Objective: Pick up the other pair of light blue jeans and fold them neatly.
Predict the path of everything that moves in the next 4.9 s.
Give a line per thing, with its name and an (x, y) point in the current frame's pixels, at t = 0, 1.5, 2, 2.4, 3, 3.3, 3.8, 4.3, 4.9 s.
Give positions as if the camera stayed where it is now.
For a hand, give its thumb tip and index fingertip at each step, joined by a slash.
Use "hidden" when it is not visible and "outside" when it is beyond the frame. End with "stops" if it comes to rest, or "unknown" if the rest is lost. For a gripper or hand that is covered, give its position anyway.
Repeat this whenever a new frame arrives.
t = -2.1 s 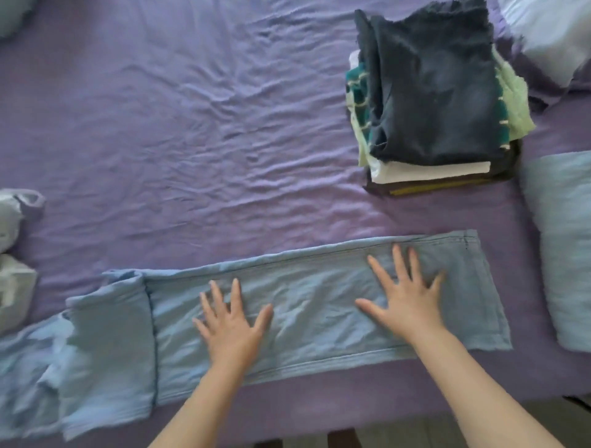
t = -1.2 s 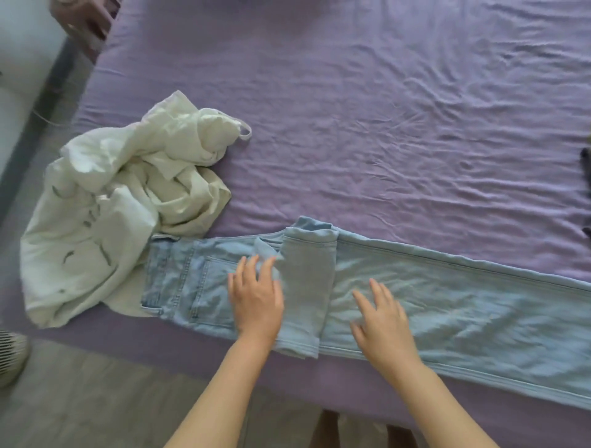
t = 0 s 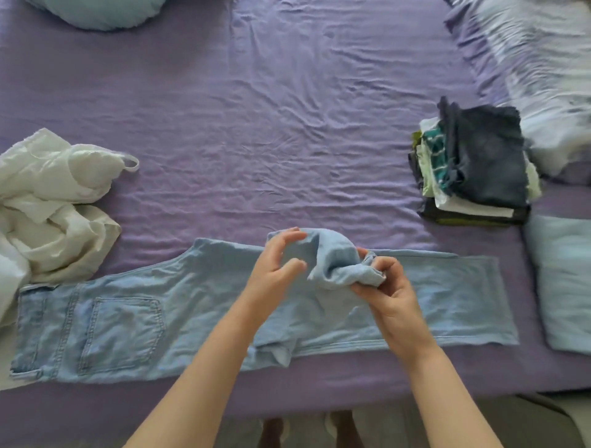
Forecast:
light blue jeans: (268, 309) (364, 280) (329, 294) (328, 299) (316, 301) (299, 303) (274, 303) (255, 295) (223, 287)
left hand: (308, 261)/(312, 236) (496, 264)/(486, 261) (440, 302)/(438, 274) (356, 270)/(363, 262) (332, 245)/(326, 240) (281, 268)/(274, 241) (263, 276)/(237, 232) (134, 316)/(104, 295) (75, 334)/(14, 330)
right hand: (351, 285)/(368, 273) (512, 323)/(519, 332) (474, 334)/(477, 309) (423, 278)/(420, 262) (417, 257)/(415, 251) (332, 298)/(327, 268) (297, 280)/(305, 248) (190, 302)/(183, 267) (150, 326)/(147, 287)

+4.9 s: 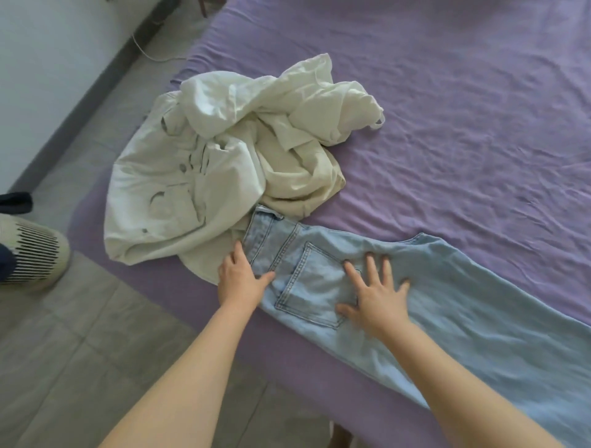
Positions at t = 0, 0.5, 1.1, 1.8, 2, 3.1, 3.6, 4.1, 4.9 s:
light blue jeans: (443, 314) (556, 431) outside outside outside outside outside outside outside
left hand: (273, 270)/(232, 239) (357, 276)/(339, 243) (514, 416)/(524, 378) (569, 435)/(575, 388) (568, 436)/(575, 387) (458, 354)/(452, 294) (533, 325)/(541, 325) outside outside
right hand: (335, 301)/(345, 260) (379, 285)/(385, 263) (567, 414)/(577, 395) outside outside (500, 375)/(536, 347) (512, 357)/(559, 320) outside outside

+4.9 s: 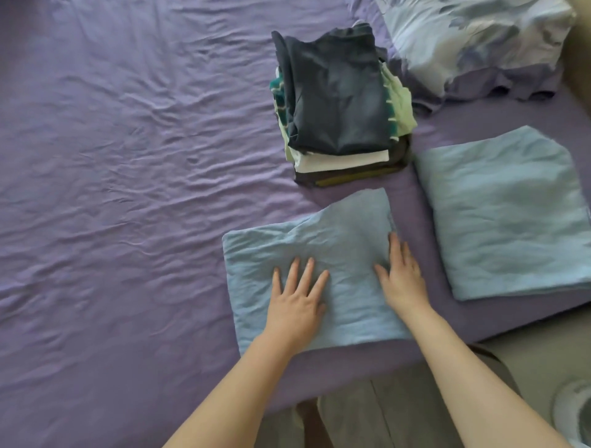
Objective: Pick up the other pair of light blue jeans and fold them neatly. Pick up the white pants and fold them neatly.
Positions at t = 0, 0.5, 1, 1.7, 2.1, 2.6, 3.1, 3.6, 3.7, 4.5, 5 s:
light blue jeans: (323, 277) (322, 281) (331, 277) (446, 233) (491, 225) (489, 221) (489, 195) stops
left hand: (325, 297)/(324, 265) (280, 281)/(226, 268) (262, 275)/(255, 281) (384, 242)/(393, 223) (471, 214)/(472, 199) (467, 253)/(450, 243) (335, 317)/(315, 308) outside outside outside outside
right hand: (378, 264)/(395, 233) (372, 269)/(395, 231) (388, 256)/(403, 245) outside outside (559, 226)/(539, 207) (379, 281)/(368, 239) outside outside outside outside

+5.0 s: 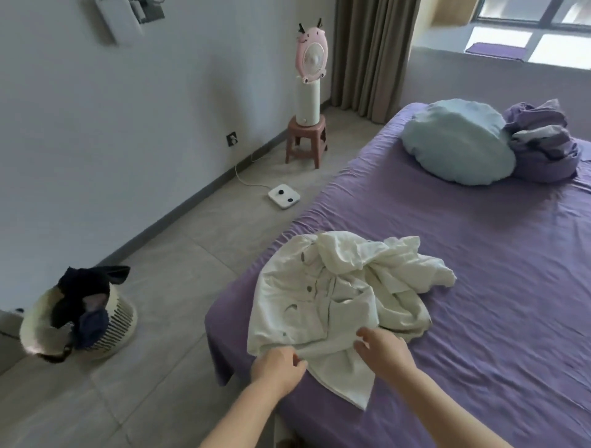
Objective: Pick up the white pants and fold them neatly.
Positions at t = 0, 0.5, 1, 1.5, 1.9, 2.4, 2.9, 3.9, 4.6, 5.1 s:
white pants: (314, 309) (310, 314) (309, 315) (320, 301) (376, 324) (504, 341) outside outside outside outside
left hand: (306, 358)/(298, 361) (302, 322)/(307, 317) (315, 317)/(315, 313) (345, 277)/(341, 279) (435, 278)/(438, 273) (579, 259)/(584, 241) outside outside/(581, 212) outside outside
right hand: (356, 337)/(356, 328) (342, 310)/(360, 296) (340, 312)/(354, 290) (338, 289)/(363, 277) (424, 287)/(423, 269) outside outside outside unknown

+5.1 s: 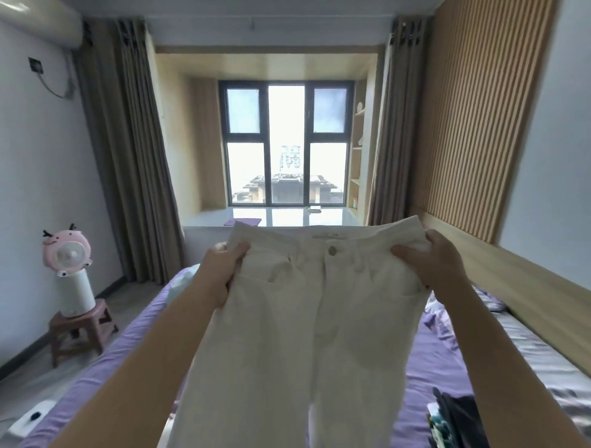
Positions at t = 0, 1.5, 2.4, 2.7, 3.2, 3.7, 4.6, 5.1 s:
white pants: (309, 342) outside outside outside outside outside outside outside
left hand: (250, 243)/(251, 250) outside outside outside outside outside outside outside
right hand: (392, 243)/(405, 240) outside outside outside outside outside outside outside

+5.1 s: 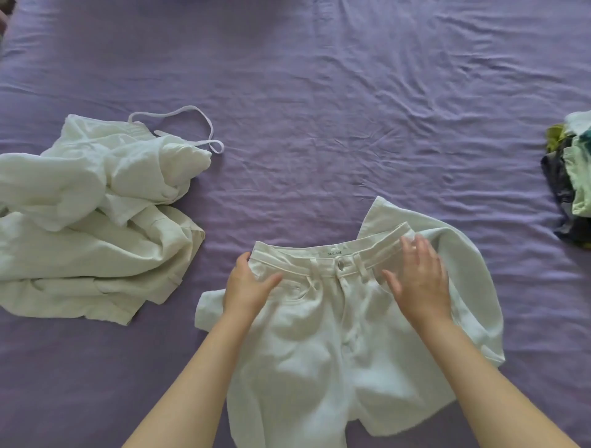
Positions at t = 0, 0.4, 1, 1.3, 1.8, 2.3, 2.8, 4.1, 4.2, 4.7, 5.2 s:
white pants: (351, 328) (362, 341) outside hidden hidden hidden hidden (496, 286) (486, 301) hidden outside
left hand: (281, 271)/(250, 252) (292, 249)/(286, 257) unknown
right hand: (386, 275)/(405, 241) (404, 253)/(416, 261) unknown

